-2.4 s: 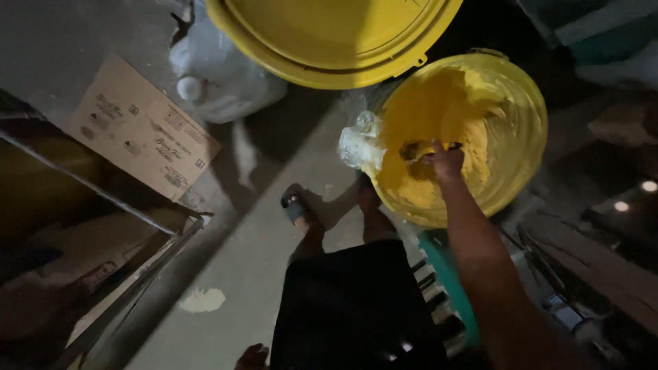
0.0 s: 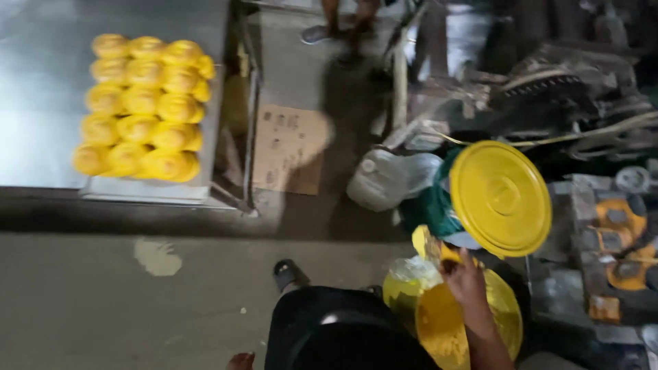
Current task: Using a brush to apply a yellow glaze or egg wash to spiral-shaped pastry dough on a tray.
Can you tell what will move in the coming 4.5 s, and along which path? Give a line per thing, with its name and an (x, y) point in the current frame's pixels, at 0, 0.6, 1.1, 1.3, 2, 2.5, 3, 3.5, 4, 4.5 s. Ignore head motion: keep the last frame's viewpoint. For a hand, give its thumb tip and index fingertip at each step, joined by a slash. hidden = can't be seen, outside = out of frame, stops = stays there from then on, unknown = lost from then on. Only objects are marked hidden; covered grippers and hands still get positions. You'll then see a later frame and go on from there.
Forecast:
yellow-handled pastry brush: (446, 252) (300, 139) (91, 47) (43, 27) outside outside outside outside outside outside
left hand: (242, 347)/(238, 352) (140, 319)/(144, 324) (57, 231)/(70, 237) (7, 211)/(23, 210) outside outside outside outside/(4, 171) outside/(16, 175) outside/(8, 174)
right hand: (465, 249)/(457, 249) (317, 128)/(312, 135) (87, 24)/(102, 37) (33, 3)/(54, 19) outside outside outside outside outside outside

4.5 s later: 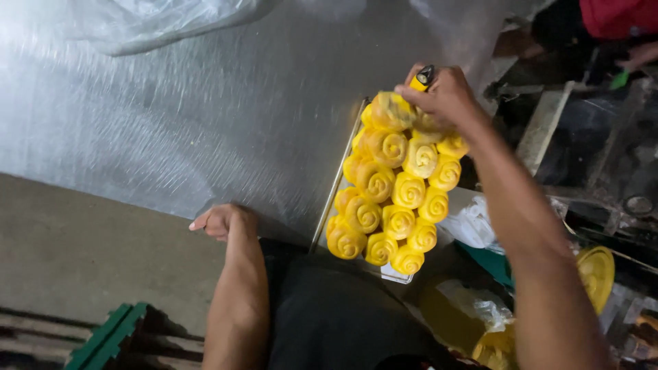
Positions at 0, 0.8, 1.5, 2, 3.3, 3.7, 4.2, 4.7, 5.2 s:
yellow-handled pastry brush: (411, 94) (384, 110) (422, 108) (461, 120) (486, 194) (484, 193) (531, 154) (477, 189) (457, 216)
left hand: (197, 226)/(224, 218) (206, 232)/(232, 225) (203, 229)/(228, 224) (209, 228)/(233, 224) (412, 202)/(404, 188) (398, 197)/(395, 193) (213, 274)/(204, 262) (297, 218)/(290, 206) (384, 214)/(379, 210)
right hand: (421, 60)/(428, 66) (404, 49)/(411, 55) (441, 55)/(445, 59) (481, 81)/(484, 84) (496, 189)/(503, 186) (493, 191)/(500, 190) (550, 149)/(558, 151) (493, 187)/(503, 191) (460, 214)/(474, 211)

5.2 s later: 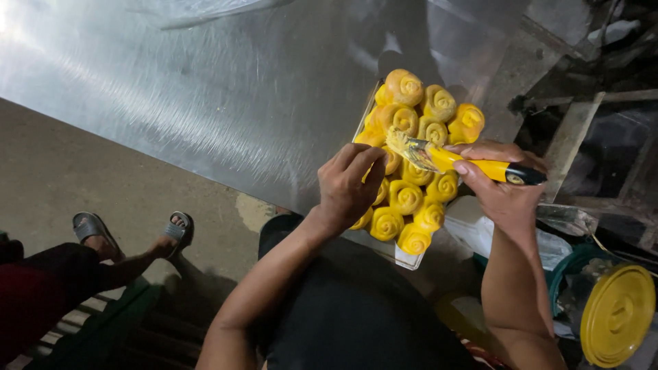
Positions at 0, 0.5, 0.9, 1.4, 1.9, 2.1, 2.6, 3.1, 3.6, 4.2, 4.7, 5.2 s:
yellow-handled pastry brush: (455, 163) (455, 165) (455, 165) (460, 155) (466, 59) (423, 81) (460, 101) (473, 115) (465, 127) (497, 104) (489, 89) (521, 119)
left hand: (384, 158)/(380, 152) (383, 166)/(381, 158) (380, 165)/(376, 150) (352, 166)/(350, 160) (232, 225)/(219, 219) (214, 188)/(232, 188) (239, 199)/(222, 193) (241, 198)/(216, 194) (215, 184)/(230, 187) (228, 263)/(229, 273) (235, 257)/(227, 261) (242, 263)/(225, 269)
right hand: (459, 162)/(472, 157) (458, 164)/(468, 160) (458, 162)/(469, 158) (462, 153)/(471, 149) (465, 51)/(474, 59) (420, 70)/(429, 73) (437, 111)/(445, 104) (459, 115)/(470, 112) (456, 123)/(464, 117) (495, 97)/(504, 96) (479, 94)/(487, 87) (519, 115)/(521, 116)

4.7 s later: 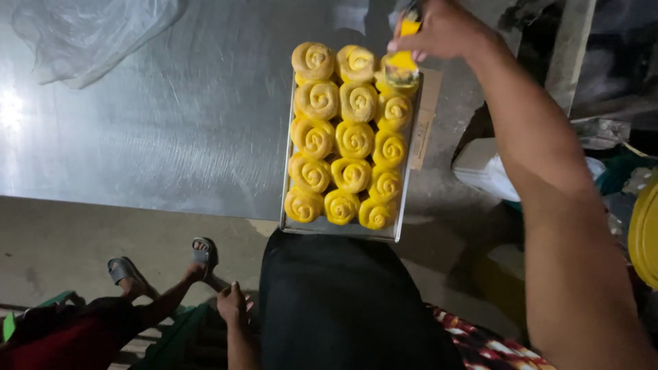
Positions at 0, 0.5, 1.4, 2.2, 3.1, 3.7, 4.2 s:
yellow-handled pastry brush: (405, 46) (451, 66) (507, 188) (531, 215) (511, 95) (525, 205) (521, 181)
left hand: (235, 280)/(231, 284) (248, 282)/(236, 291) (374, 65)/(375, 62) (387, 61)/(390, 54) (269, 170)/(259, 152) (377, 56)/(380, 51) (360, 53)/(359, 48)
right hand: (394, 56)/(404, 44) (446, 64)/(451, 63) (524, 186)/(531, 189) (551, 216)/(553, 219) (530, 84)/(538, 88) (549, 203)/(549, 206) (545, 176)/(550, 179)

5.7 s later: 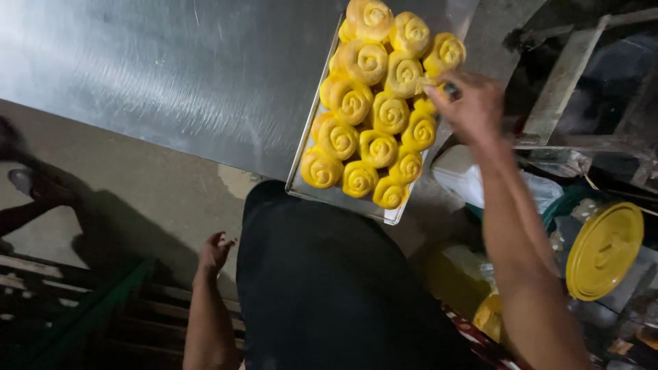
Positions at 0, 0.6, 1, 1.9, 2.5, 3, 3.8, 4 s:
yellow-handled pastry brush: (439, 88) (384, 87) (358, 132) (335, 131) (408, 117) (436, 107) (452, 155) (456, 130)
left hand: (235, 239)/(224, 231) (241, 233)/(232, 227) (236, 234)/(227, 230) (234, 230)/(227, 226) (234, 226)/(226, 221) (239, 226)/(233, 221) (234, 220)/(231, 215) (237, 219)/(236, 215)
right hand: (424, 96)/(435, 89) (379, 73)/(385, 77) (355, 161)/(352, 148) (328, 133)/(336, 126) (388, 126)/(397, 119) (417, 113)/(427, 112) (446, 152)/(452, 147) (453, 137)/(458, 135)

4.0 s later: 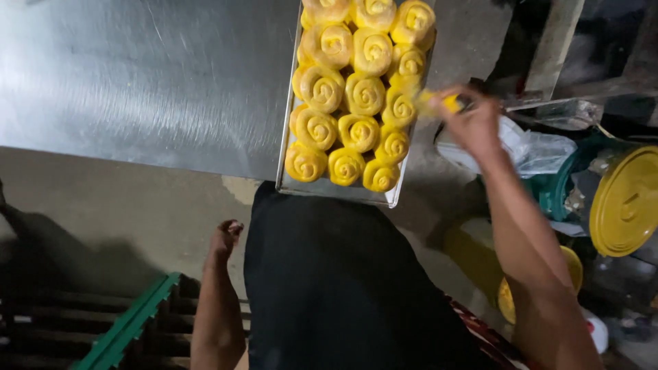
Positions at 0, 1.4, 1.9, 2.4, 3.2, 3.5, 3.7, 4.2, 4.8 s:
yellow-handled pastry brush: (434, 101) (379, 143) (386, 117) (405, 157) (338, 195) (322, 203) (369, 224) (464, 271) (550, 337)
left hand: (239, 223)/(238, 220) (245, 228)/(241, 222) (224, 214)/(231, 213) (231, 224)/(233, 218) (211, 207)/(218, 206) (239, 238)/(240, 236) (242, 262)/(251, 263) (261, 237)/(264, 233) (328, 258)/(325, 251)
right hand: (431, 109)/(437, 106) (367, 145)/(373, 140) (375, 120)/(380, 118) (395, 153)/(403, 152) (336, 212)/(335, 204) (318, 221)/(320, 211) (372, 232)/(373, 226) (484, 278)/(478, 273) (570, 353)/(559, 339)

